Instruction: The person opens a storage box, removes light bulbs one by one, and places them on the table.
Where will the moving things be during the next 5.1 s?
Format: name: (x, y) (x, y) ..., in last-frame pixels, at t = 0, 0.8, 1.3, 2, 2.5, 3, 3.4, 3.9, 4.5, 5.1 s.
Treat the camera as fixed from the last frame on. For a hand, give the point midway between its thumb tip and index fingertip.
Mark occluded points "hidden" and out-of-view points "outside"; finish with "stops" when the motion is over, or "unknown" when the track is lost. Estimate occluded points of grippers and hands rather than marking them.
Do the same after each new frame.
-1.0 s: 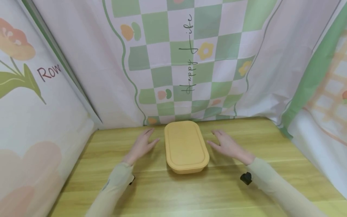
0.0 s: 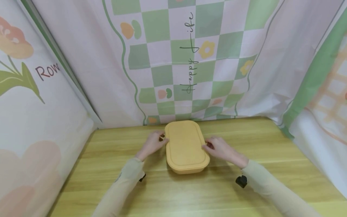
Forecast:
yellow box lid: (186, 144) (186, 144) (186, 143) (183, 141) (171, 140) (158, 141) (147, 143) (134, 147) (127, 152) (127, 154)
left hand: (176, 136) (175, 140) (175, 140) (170, 137) (159, 135) (147, 137) (136, 139) (125, 141) (121, 145) (121, 146)
right hand: (212, 148) (212, 148) (212, 146) (210, 144) (197, 142) (185, 143) (174, 145) (160, 149) (153, 154) (153, 157)

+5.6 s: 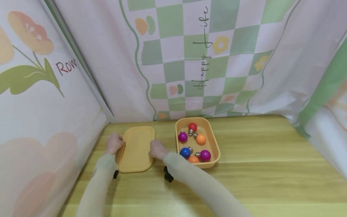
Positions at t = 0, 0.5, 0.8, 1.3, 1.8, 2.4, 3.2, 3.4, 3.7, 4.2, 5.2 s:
orange light bulb: (201, 139) (201, 139) (201, 139) (201, 139) (201, 139) (201, 139) (201, 139) (201, 139) (201, 139) (200, 138) (201, 132)
left hand: (130, 143) (130, 145) (130, 144) (134, 137) (151, 130) (168, 131) (182, 135) (185, 136) (187, 138) stops
right hand: (161, 152) (160, 153) (160, 153) (161, 144) (172, 134) (193, 133) (203, 135) (205, 136) (207, 139) (207, 140) (208, 135)

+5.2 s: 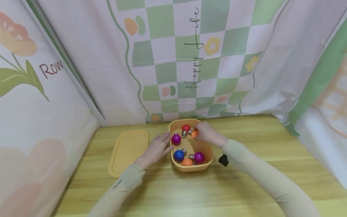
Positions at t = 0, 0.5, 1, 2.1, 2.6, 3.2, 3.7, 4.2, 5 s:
orange light bulb: (195, 134) (202, 129) (213, 127) (222, 132) stops
right hand: (202, 136) (208, 130) (219, 128) (228, 131) stops

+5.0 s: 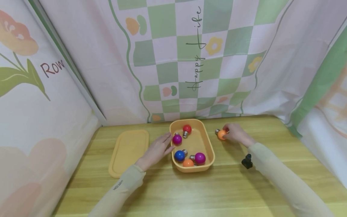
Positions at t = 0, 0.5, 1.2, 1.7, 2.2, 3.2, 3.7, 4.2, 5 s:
purple light bulb: (200, 159) (200, 159) (200, 159) (200, 159) (200, 159) (198, 157) (200, 153) (206, 140) (223, 127)
right hand: (230, 133) (231, 132) (223, 131) (213, 140) (206, 151) (203, 158) (205, 154) (210, 141) (229, 126)

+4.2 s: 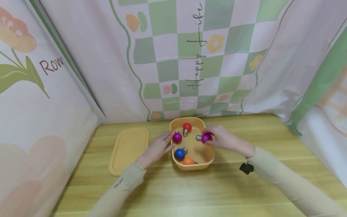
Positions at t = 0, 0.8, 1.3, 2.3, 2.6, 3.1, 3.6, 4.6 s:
purple light bulb: (206, 138) (224, 125) (232, 125) (233, 130) stops
right hand: (211, 139) (229, 125) (237, 124) (239, 128) (238, 128) (238, 129) (239, 129) (237, 125)

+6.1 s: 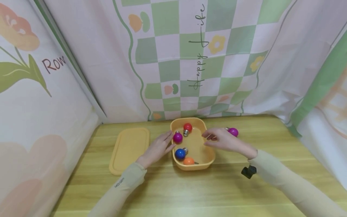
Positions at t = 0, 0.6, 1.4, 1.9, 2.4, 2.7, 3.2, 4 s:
orange light bulb: (189, 161) (189, 161) (189, 161) (189, 161) (190, 159) (192, 158) (192, 159) (204, 137)
right hand: (211, 141) (202, 153) (197, 161) (196, 161) (197, 159) (199, 158) (198, 158) (210, 137)

